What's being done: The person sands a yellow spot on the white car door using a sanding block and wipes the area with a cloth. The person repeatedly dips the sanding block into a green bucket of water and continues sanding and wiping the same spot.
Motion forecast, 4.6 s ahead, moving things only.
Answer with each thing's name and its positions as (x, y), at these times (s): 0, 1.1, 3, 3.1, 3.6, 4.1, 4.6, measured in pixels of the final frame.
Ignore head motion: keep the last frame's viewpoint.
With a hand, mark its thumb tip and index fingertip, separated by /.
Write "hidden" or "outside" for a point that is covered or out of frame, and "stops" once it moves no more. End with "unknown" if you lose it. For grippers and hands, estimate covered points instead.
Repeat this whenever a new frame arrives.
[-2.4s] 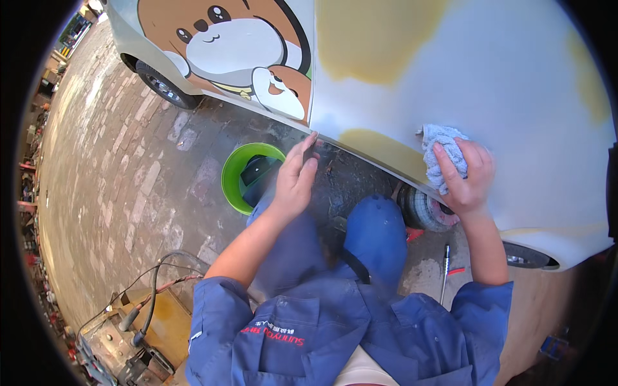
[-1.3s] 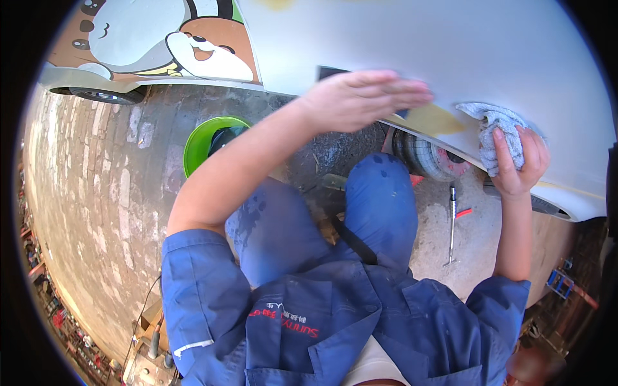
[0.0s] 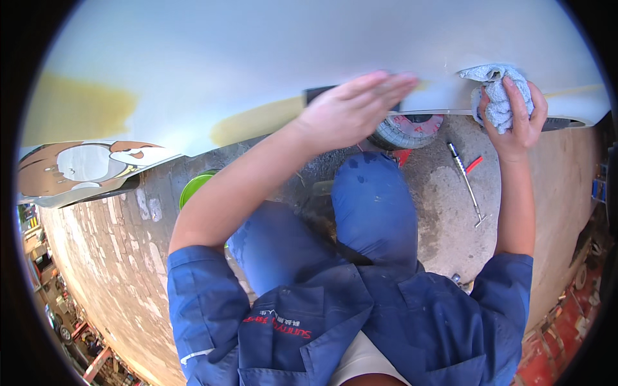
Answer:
light blue cloth: (500, 94) (496, 95) (508, 120) (509, 121) (500, 130) stops
black and yellow sanding block: (350, 100) (374, 97) (351, 96) (356, 95) (366, 92) (394, 92) (415, 92)
left hand: (369, 111)/(400, 86) (380, 106)/(407, 89) (378, 96)/(405, 72) (376, 95)/(402, 70) (376, 101)/(403, 82) (393, 109)/(420, 94) (415, 117)/(440, 97)
right hand: (489, 93)/(503, 79) (482, 92)/(507, 82) (496, 105)/(525, 104) (497, 108)/(528, 109) (493, 123)/(525, 121) (488, 124)/(518, 120) (496, 122)/(528, 124)

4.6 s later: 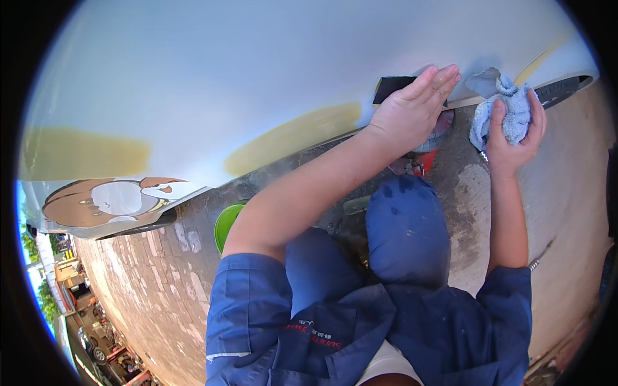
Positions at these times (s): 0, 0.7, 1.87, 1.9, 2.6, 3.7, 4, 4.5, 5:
light blue cloth: (501, 110) (283, 141) (353, 165) (355, 163) (364, 172) (257, 172) (261, 186) (289, 170) (333, 159)
black and yellow sanding block: (410, 92) hidden (324, 214) (324, 214) (344, 185) (262, 219) (262, 222) (232, 227) (261, 178)
left hand: (418, 117)/(438, 90) (347, 208)/(354, 198) (308, 204)/(311, 205) (310, 199)/(312, 200) (349, 197)/(338, 183) (282, 216)/(273, 204) (283, 220)/(277, 208) (247, 228)/(231, 214) (264, 166)/(272, 143)
right hand: (498, 100)/(531, 93) (270, 162)/(255, 154) (346, 165)/(355, 139) (353, 158)/(363, 134) (363, 184)/(377, 147) (283, 183)/(257, 204) (284, 201)/(262, 218) (309, 179)/(282, 188) (347, 168)/(326, 171)

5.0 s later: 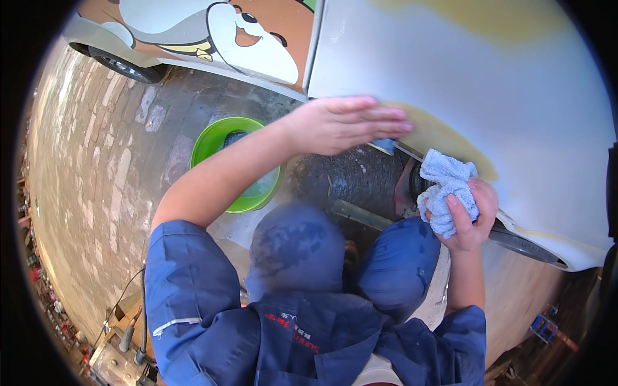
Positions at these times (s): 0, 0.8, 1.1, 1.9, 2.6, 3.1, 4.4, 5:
light blue cloth: (448, 191) (498, 210) (501, 226) (499, 222) (508, 216) (498, 213) (487, 208) (485, 208)
black and yellow sanding block: (367, 139) (425, 146) (381, 116) (397, 147) (431, 168) (424, 166) (436, 172) (423, 156)
left hand: (367, 128)/(402, 122) (419, 154)/(457, 153) (370, 119)/(412, 112) (389, 149)/(424, 148) (429, 177)/(456, 175) (415, 164)/(447, 169) (428, 159)/(457, 169) (417, 150)/(450, 163)
right hand: (441, 202)/(446, 198) (491, 207)/(522, 215) (496, 220)/(524, 230) (497, 221)/(524, 231) (514, 220)/(536, 228) (504, 213)/(526, 220) (494, 204)/(512, 211) (497, 203)/(512, 210)

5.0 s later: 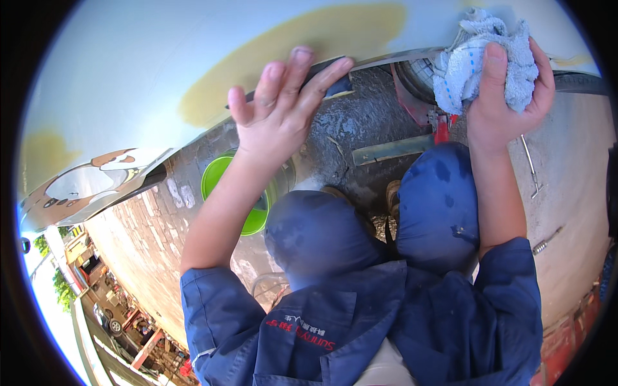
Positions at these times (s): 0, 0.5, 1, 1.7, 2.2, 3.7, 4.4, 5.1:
light blue cloth: (483, 66) (486, 64) (491, 66) (501, 67) (471, 93) (446, 99) (443, 91) (473, 91)
black and yellow sanding block: (297, 89) (346, 79) (290, 92) (377, 92) (240, 196) (215, 141) (314, 92) (316, 90)
left hand: (321, 72)/(363, 50) (342, 76)/(386, 54) (315, 82)/(358, 50) (406, 114)/(449, 85) (244, 183)/(251, 188) (230, 127)/(236, 110) (322, 90)/(352, 58) (327, 85)/(364, 59)
right hand: (491, 46)/(529, 42) (507, 51)/(537, 48) (506, 51)/(534, 46) (514, 47)/(538, 48) (467, 95)/(509, 73) (452, 96)/(481, 67) (444, 81)/(474, 55) (477, 78)/(497, 58)

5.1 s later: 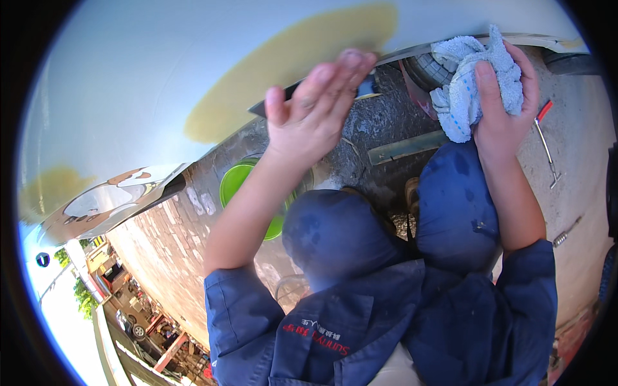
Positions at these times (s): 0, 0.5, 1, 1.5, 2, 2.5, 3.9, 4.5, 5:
light blue cloth: (475, 82) (467, 86) (465, 82) (470, 83) (490, 61) (302, 95) (319, 203) outside (191, 360)
black and yellow sanding block: (317, 96) (301, 94) (319, 91) (299, 99) hidden hidden (253, 190) outside (163, 346)
left hand: (328, 90)/(361, 60) (330, 84)/(360, 53) (329, 84)/(360, 55) (323, 86)/(351, 56) (368, 172)/(379, 149) (362, 191)/(368, 178) (259, 202)/(246, 172) outside/(229, 382) (125, 332)/(148, 310)
right hand: (478, 69)/(497, 45) (474, 61)/(487, 41) (481, 57)/(492, 40) (482, 56)/(490, 42) (490, 44)/(526, 29) (254, 151)/(257, 142) (293, 186)/(295, 161) (279, 385)/(292, 338) (161, 340)/(172, 319)

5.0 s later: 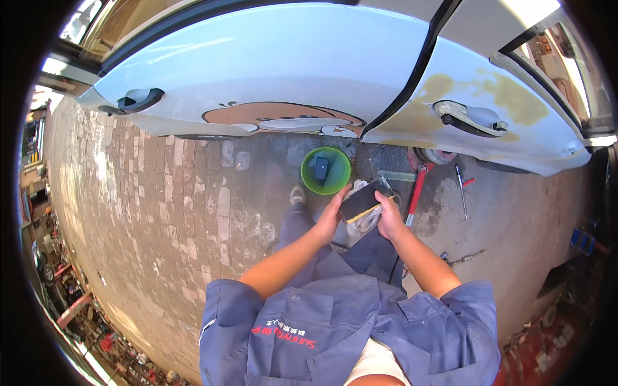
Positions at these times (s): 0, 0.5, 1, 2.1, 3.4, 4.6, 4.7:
light blue cloth: (363, 214) (334, 224) (351, 211) (320, 151) (349, 155) (404, 125) (388, 126)
black and yellow sanding block: (362, 202) (349, 211) (376, 211) (374, 165) (391, 160) (393, 150) (387, 147)
left hand: (338, 194)/(351, 186) (335, 219)/(344, 200) (355, 226)/(357, 206) (321, 160)/(321, 145) (342, 161)/(353, 152) (392, 130)/(401, 131) (375, 131)/(383, 134)
right hand: (376, 193)/(364, 191) (363, 210)/(350, 202) (389, 207)/(383, 197) (382, 159)/(381, 156) (397, 158)/(397, 153) (395, 147)/(399, 144) (389, 145)/(392, 141)

